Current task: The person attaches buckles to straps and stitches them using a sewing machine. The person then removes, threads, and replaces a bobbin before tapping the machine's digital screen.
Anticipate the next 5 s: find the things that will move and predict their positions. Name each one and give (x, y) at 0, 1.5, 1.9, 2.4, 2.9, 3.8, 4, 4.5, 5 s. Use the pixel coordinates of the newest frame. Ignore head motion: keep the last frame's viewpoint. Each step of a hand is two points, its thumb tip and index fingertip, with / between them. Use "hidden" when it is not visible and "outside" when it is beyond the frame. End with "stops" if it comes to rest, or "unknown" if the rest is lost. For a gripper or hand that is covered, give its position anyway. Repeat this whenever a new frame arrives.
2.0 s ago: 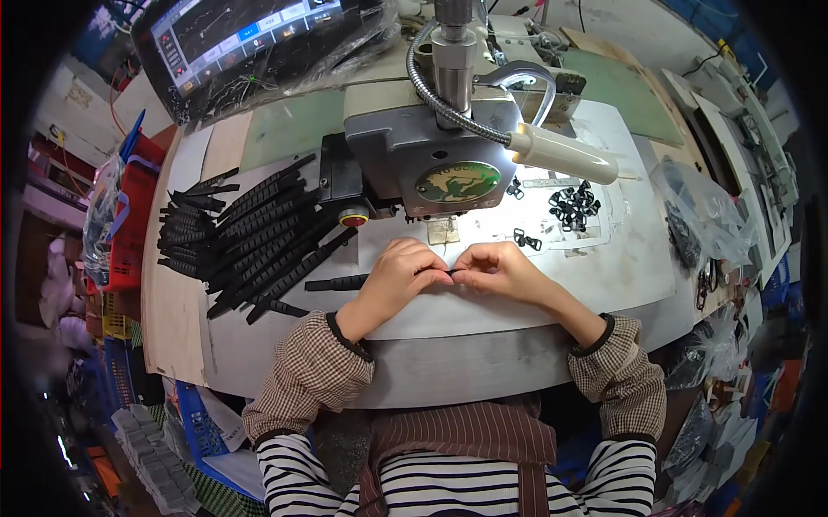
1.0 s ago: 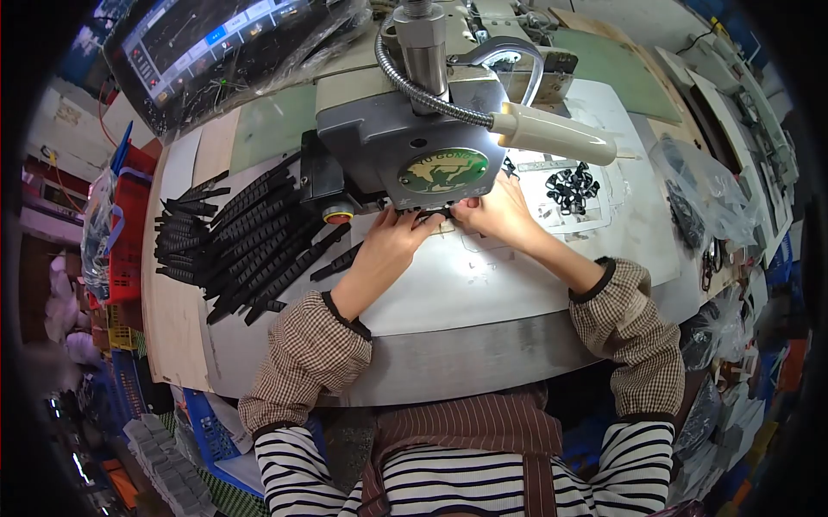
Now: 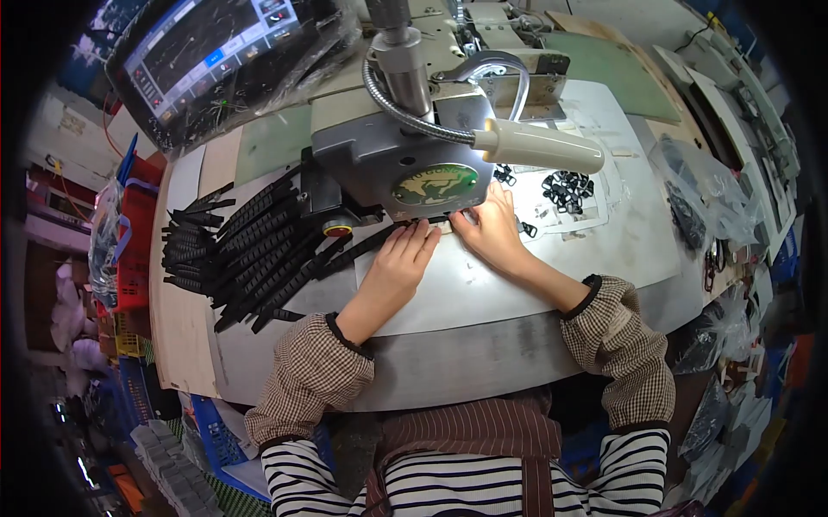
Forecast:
black webbing strap: (375, 240) (369, 321) (391, 300) (426, 290) (382, 298) (365, 293) (368, 293) (356, 294) (362, 267)
small black buckle: hidden (435, 354) (347, 343) (329, 305) (323, 304) hidden hidden (309, 308) (316, 301)
small black buckle: hidden hidden (516, 222) (521, 222) (491, 257) (458, 257) (455, 264) (452, 284) (453, 231)
left hand: (413, 259)/(436, 229) (420, 337)/(448, 338) (341, 352)/(348, 348) (423, 289)/(412, 271) (468, 288)/(458, 278) (445, 268)/(442, 261) (449, 271)/(448, 261) (443, 289)/(440, 279) (417, 254)/(420, 251)
right hand: (454, 213)/(458, 212) (325, 304)/(343, 286) (412, 276)/(421, 280) (526, 237)/(527, 226) (497, 247)/(494, 252) (464, 274)/(462, 259) (465, 278)/(458, 262) (461, 289)/(454, 280) (456, 228)/(455, 235)

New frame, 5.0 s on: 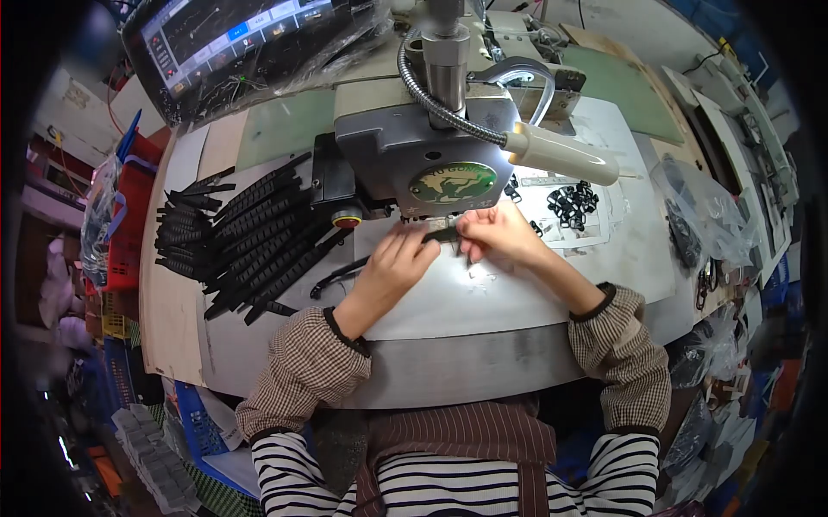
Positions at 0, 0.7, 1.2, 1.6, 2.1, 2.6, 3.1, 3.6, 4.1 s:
black webbing strap: (365, 262) (361, 253) (362, 256) (368, 253) (380, 238) (366, 243) (385, 250) (365, 281) (365, 281)
black webbing strap: hidden hidden hidden hidden hidden hidden hidden (409, 262) (381, 265)
small black buckle: (316, 293) (312, 272) (320, 274) (321, 274) (320, 268) (306, 270) hidden hidden hidden
small black buckle: (459, 233) hidden hidden hidden hidden hidden (458, 237) (469, 307) (469, 307)
left hand: (421, 253)/(425, 250) (415, 241)/(441, 226) (421, 242)/(444, 226) (418, 253)/(445, 229) (420, 260)/(444, 228) (406, 266)/(428, 239) (322, 244)/(310, 242) (399, 265)/(406, 259) (455, 289)/(447, 275)
right hand: (462, 229)/(460, 236) (462, 219)/(471, 224) (459, 219)/(468, 216) (458, 219)/(468, 218) (457, 214)/(469, 210) (461, 219)/(461, 202) (471, 258)/(470, 249) (520, 193)/(521, 185) (524, 226)/(528, 218)

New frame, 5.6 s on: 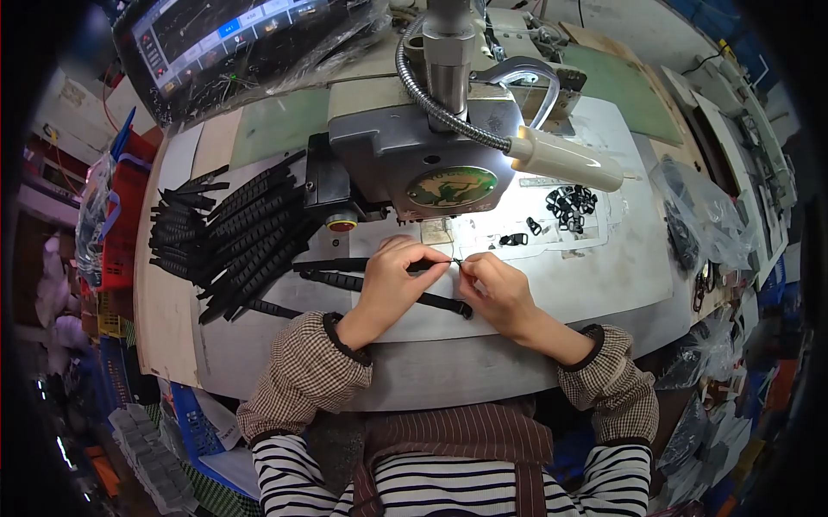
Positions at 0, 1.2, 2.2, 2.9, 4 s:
black webbing strap: (357, 284) (357, 284) (357, 284) (357, 284) (384, 295)
black webbing strap: (360, 265) (357, 249) (367, 234) (365, 233) (382, 231)
small black buckle: (459, 262) hidden hidden hidden (462, 221)
left hand: (443, 269)/(439, 262) (409, 245)/(436, 227) (402, 258)/(440, 233) (409, 262)/(439, 235) (390, 395)/(399, 391)
right hand: (463, 276)/(468, 270) (459, 219)/(467, 226) (458, 217)/(467, 212) (464, 227)/(466, 216) (466, 315)/(469, 295)

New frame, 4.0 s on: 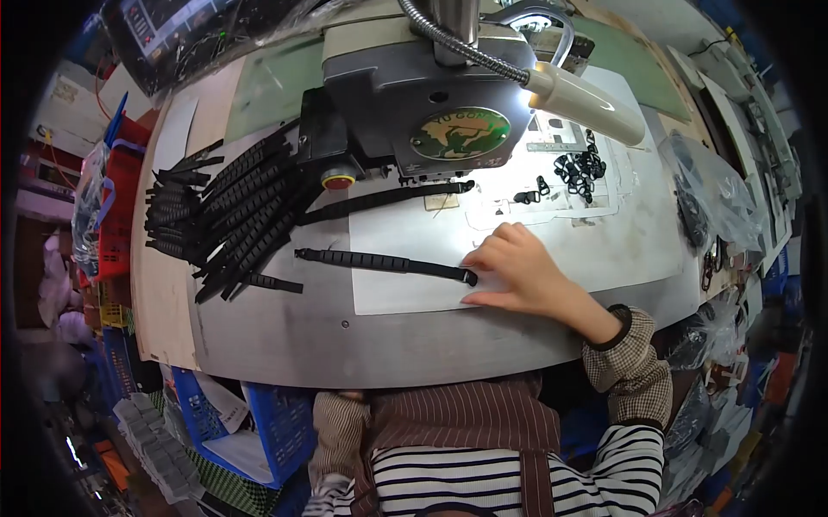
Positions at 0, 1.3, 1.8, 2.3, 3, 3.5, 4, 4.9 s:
black webbing strap: (386, 264) (406, 258) (387, 262) (429, 258) (450, 278) (445, 259) (466, 250) (521, 313)
small black buckle: (301, 253) (316, 276) (333, 254) (339, 265) (362, 296) hidden hidden hidden
small black buckle: (471, 278) hidden hidden hidden (540, 266) (529, 247) (548, 226) hidden
round metal bobbin case: hidden hidden hidden (333, 344) (392, 225) (387, 252) stops
left hand: (393, 371)/(402, 366) (394, 331)/(399, 327) (383, 352)/(388, 350) (330, 352)/(317, 361) (406, 254)/(387, 239) (370, 292)/(362, 274) (384, 268)/(385, 272) (445, 320)/(447, 309)
right hand: (474, 283)/(477, 262) (496, 245)/(493, 237) (397, 261)/(402, 256) (474, 258)/(473, 242) (545, 266)/(540, 249) (537, 254)/(535, 245) (554, 224)/(537, 225) (593, 324)/(591, 310)

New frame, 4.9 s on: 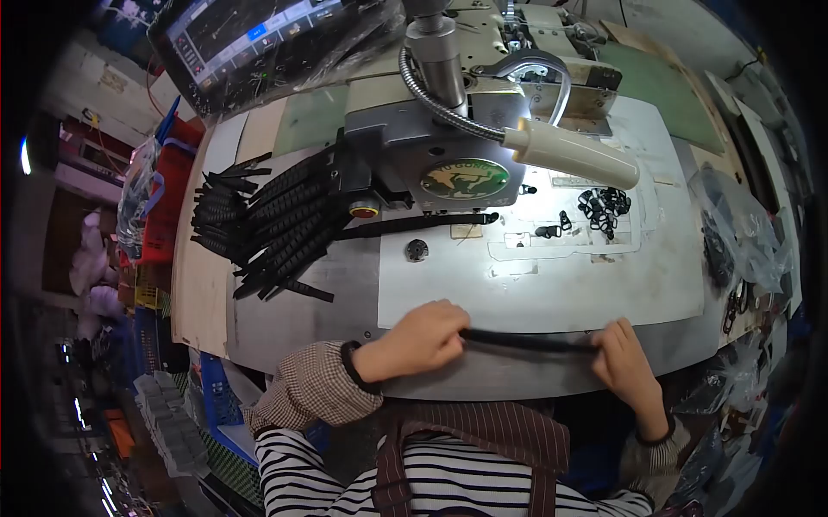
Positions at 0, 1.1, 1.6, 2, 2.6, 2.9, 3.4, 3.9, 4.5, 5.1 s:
left hand: (456, 341)/(459, 332) (412, 300)/(417, 262) outside outside unknown
right hand: (600, 360)/(599, 346) (473, 351)/(473, 323) unknown

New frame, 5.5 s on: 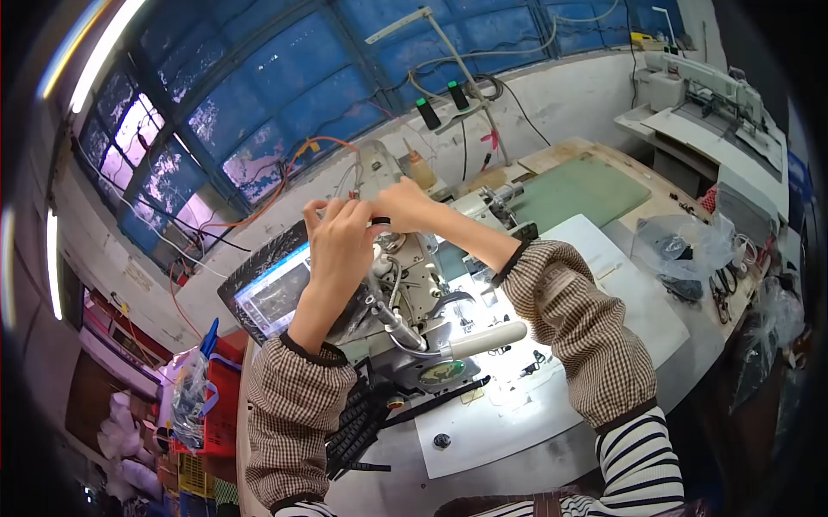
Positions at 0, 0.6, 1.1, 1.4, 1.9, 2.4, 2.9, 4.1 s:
bobbin with black thread: (380, 221) (381, 220) (382, 220) (388, 229) (386, 248) (390, 240) (371, 218) (312, 220)
thread snips: (719, 300) (719, 300) (719, 300) (719, 300) (719, 300) (720, 291) (720, 283) (474, 230)
left hand: (382, 226)/(377, 216) (381, 226)/(376, 216) (378, 225)/(378, 216) (387, 232)/(384, 226) (377, 252)/(377, 243) (380, 247)/(381, 235) (362, 226)/(361, 217) (308, 241)/(306, 226)
right hand: (381, 227)/(388, 219) (383, 225)/(384, 221) (391, 229)/(393, 226) (393, 231)/(396, 227) (372, 233)/(370, 219) (727, 272)/(729, 272) (722, 291)/(727, 294) (471, 240)/(497, 233)

